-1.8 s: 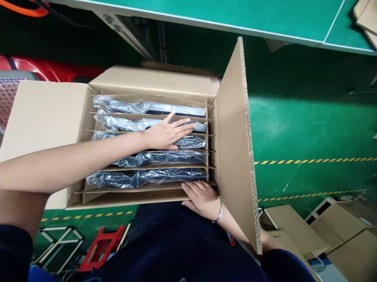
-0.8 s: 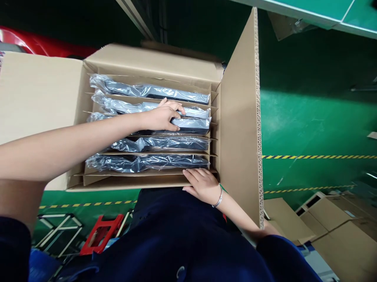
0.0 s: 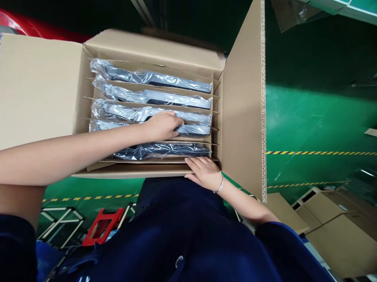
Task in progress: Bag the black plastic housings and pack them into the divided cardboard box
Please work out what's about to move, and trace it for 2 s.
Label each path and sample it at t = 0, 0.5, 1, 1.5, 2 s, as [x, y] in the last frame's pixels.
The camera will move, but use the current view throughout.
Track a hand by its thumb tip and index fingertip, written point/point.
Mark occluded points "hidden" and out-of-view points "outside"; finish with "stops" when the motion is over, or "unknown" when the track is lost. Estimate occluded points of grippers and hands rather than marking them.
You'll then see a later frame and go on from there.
bagged black plastic housing: [154, 150] [150, 149] [152, 145] [152, 147] [166, 151]
left hand: [177, 131]/[181, 127] [177, 155]/[181, 151] [175, 150]/[176, 146] [176, 151]/[177, 145] [152, 172]/[165, 160]
right hand: [184, 176]/[183, 161] [186, 175]/[183, 168] [187, 176]/[182, 170] [185, 178]/[183, 166] [188, 171]/[188, 167]

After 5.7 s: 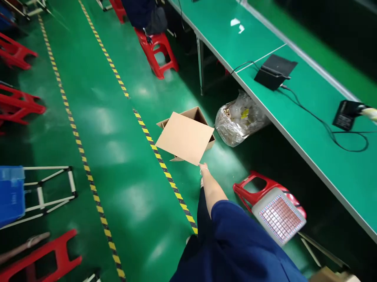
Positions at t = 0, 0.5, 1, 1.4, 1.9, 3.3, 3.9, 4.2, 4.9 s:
flat cardboard sheet: hidden [184, 147] outside outside hidden hidden hidden hidden hidden

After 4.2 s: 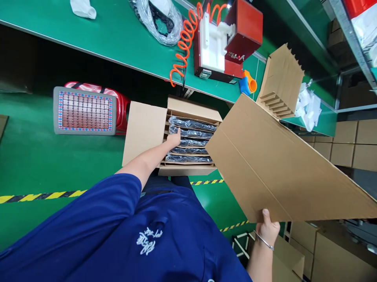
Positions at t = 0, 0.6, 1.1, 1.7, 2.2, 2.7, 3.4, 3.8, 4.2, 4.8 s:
divided cardboard box: [188, 141] [188, 141] [188, 141] [188, 141] [188, 141] [188, 141] [188, 141] [188, 141] [155, 135] [200, 143]
flat cardboard sheet: [276, 166] [262, 134] [212, 143] [211, 148] [209, 149] [210, 148] [217, 145] [218, 144] [196, 141] [220, 142]
left hand: [181, 141]/[180, 136] [180, 133]/[183, 130] [169, 169]/[169, 162] [174, 167]/[178, 159] [172, 167]/[177, 160] [176, 161]/[180, 155] [180, 139]/[182, 137] [183, 129]/[183, 126] [139, 149]/[139, 150] [183, 170]/[187, 162]
right hand: [263, 207]/[266, 208] [258, 170]/[258, 171] [236, 152]/[236, 151] [237, 154]/[242, 155] [237, 154]/[241, 155] [237, 154]/[241, 154] [241, 154]/[244, 154] [242, 154]/[244, 154] [225, 152]/[226, 152] [231, 151]/[234, 145]

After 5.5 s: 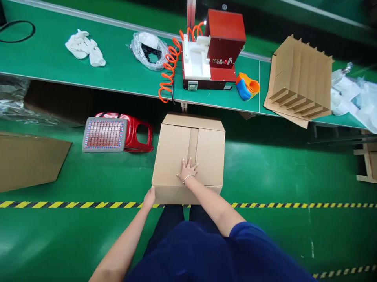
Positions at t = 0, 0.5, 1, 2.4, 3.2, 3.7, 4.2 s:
blue and orange tape dispenser: [247, 87] [247, 87] [247, 87] [235, 118] [205, 139] [191, 157] [182, 155]
left hand: [154, 184]/[156, 181] [158, 169]/[152, 159] [161, 166]/[155, 159] [163, 151]/[157, 150] [165, 147]/[158, 142] [177, 150]/[178, 154] [144, 148]/[146, 149]
right hand: [176, 175]/[183, 159] [198, 144]/[199, 142] [219, 126]/[219, 128] [236, 120]/[235, 123] [205, 146]/[206, 131] [196, 163]/[187, 150] [187, 161]/[178, 151]

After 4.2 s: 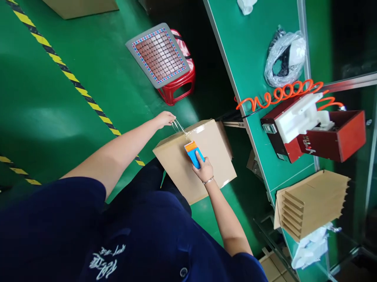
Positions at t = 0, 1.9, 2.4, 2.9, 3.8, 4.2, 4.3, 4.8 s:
blue and orange tape dispenser: [194, 154] [216, 197] [210, 217] [208, 208] [176, 211] [160, 221] [158, 227] [158, 188]
right hand: [194, 166]/[197, 151] [217, 204]/[221, 197] [204, 223]/[214, 218] [201, 214]/[212, 211] [169, 216]/[179, 212] [161, 225]/[168, 221] [148, 233]/[161, 231] [144, 191]/[161, 192]

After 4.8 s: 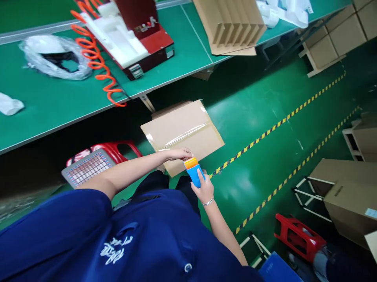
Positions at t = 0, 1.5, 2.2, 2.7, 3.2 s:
divided cardboard box: [184, 135] [184, 135] [184, 135] [190, 137] [194, 134]
blue and orange tape dispenser: [195, 172] [177, 180] [185, 46] stops
left hand: [195, 158]/[192, 161] [150, 128]/[147, 130] [170, 119]/[170, 116] [197, 104]/[196, 104] [197, 98]/[196, 99]
right hand: [194, 183]/[197, 170] [177, 184]/[182, 177] [196, 65]/[194, 57] [223, 140]/[218, 142] [218, 124]/[216, 124]

